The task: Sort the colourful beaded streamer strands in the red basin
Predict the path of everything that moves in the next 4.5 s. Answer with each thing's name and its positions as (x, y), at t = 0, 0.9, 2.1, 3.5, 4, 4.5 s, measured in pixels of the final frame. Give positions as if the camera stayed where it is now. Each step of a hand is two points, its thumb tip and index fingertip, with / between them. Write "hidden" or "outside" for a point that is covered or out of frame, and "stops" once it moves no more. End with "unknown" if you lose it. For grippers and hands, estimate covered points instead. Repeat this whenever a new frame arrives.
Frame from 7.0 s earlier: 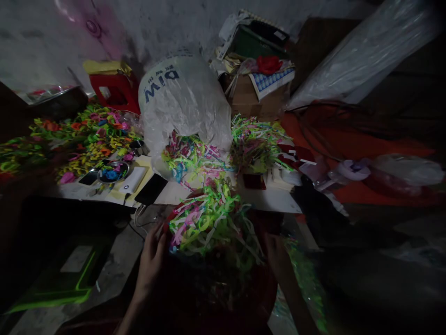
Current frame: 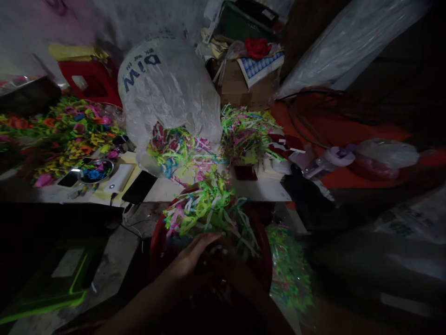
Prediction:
bunch of beaded streamer strands: (220, 253) (217, 254) (220, 238) hidden hidden (248, 232)
tangle of colourful streamer strands: (210, 210) (210, 210) (210, 210) (217, 213) (220, 201) (221, 181)
left hand: (213, 267)/(221, 235) (192, 266)/(200, 258) (210, 250)/(205, 248) (214, 204)/(210, 198) (221, 212)/(224, 205) (217, 214)/(220, 210)
right hand: (212, 255)/(208, 241) (228, 254)/(213, 250) (218, 238)/(216, 238) (212, 287)/(213, 275) unknown

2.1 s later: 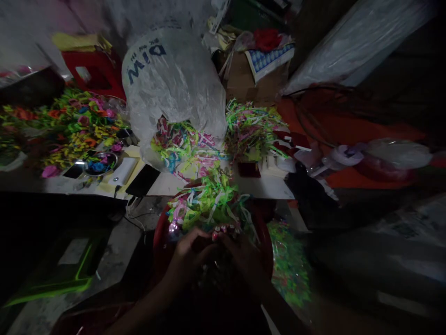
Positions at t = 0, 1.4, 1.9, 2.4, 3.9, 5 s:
bunch of beaded streamer strands: (223, 232) hidden hidden (251, 227) hidden (245, 187)
tangle of colourful streamer strands: (209, 205) (221, 208) (223, 197) (226, 177) (211, 186) (213, 169)
left hand: (213, 243)/(208, 241) (217, 198)/(214, 193) (225, 207)/(227, 201) (222, 208)/(225, 205) (199, 186)/(201, 182) (217, 189)/(219, 185)
right hand: (221, 232)/(219, 232) (213, 279)/(214, 267) unknown

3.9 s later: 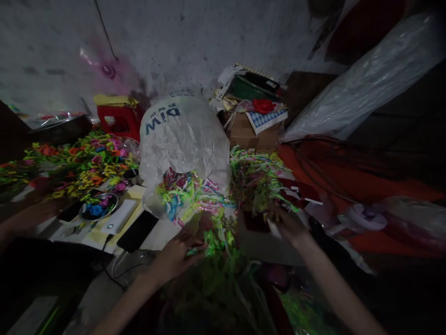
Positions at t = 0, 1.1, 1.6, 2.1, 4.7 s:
bunch of beaded streamer strands: hidden (258, 277) (252, 276) hidden (285, 230)
tangle of colourful streamer strands: (215, 259) (220, 262) (219, 261) (215, 255) (215, 272)
left hand: (201, 252)/(203, 244) (224, 282)/(226, 272) (226, 287)/(228, 273) (208, 269)/(206, 269) (205, 258)/(203, 255)

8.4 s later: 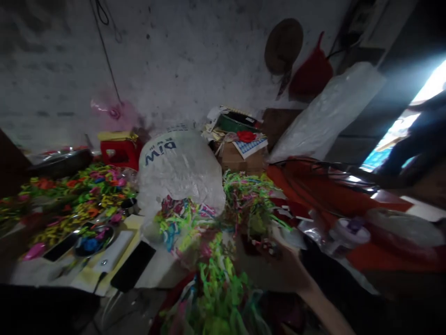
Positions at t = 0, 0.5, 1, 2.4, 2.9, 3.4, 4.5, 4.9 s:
bunch of beaded streamer strands: hidden hidden (267, 294) outside outside (293, 239) (263, 264) (261, 271)
tangle of colourful streamer strands: (217, 293) (217, 293) (217, 293) (217, 293) (217, 293) (217, 293) (224, 316) (227, 313)

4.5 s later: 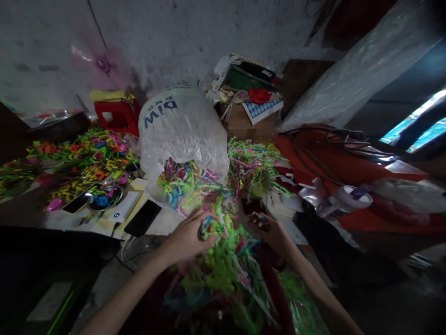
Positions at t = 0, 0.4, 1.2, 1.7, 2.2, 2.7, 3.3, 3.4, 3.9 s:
bunch of beaded streamer strands: (260, 221) (258, 226) (230, 288) (234, 314) (242, 331) (238, 326) (233, 323) stops
tangle of colourful streamer strands: (222, 256) (224, 255) (222, 246) (223, 250) (229, 256) (228, 256) (224, 254) stops
left hand: (212, 236)/(214, 224) (208, 252)/(211, 246) (202, 278)/(210, 269) (217, 296)/(225, 278) (228, 279)/(228, 261) (215, 226)/(219, 226) (192, 264)/(189, 252) (193, 264)/(190, 252) (178, 245)/(179, 229)
right hand: (250, 224)/(249, 218) (248, 227)/(248, 224) (235, 302)/(224, 288) (241, 330)/(221, 299) outside/(226, 302) outside/(223, 312) outside/(222, 317) outside/(221, 317) outside/(223, 322)

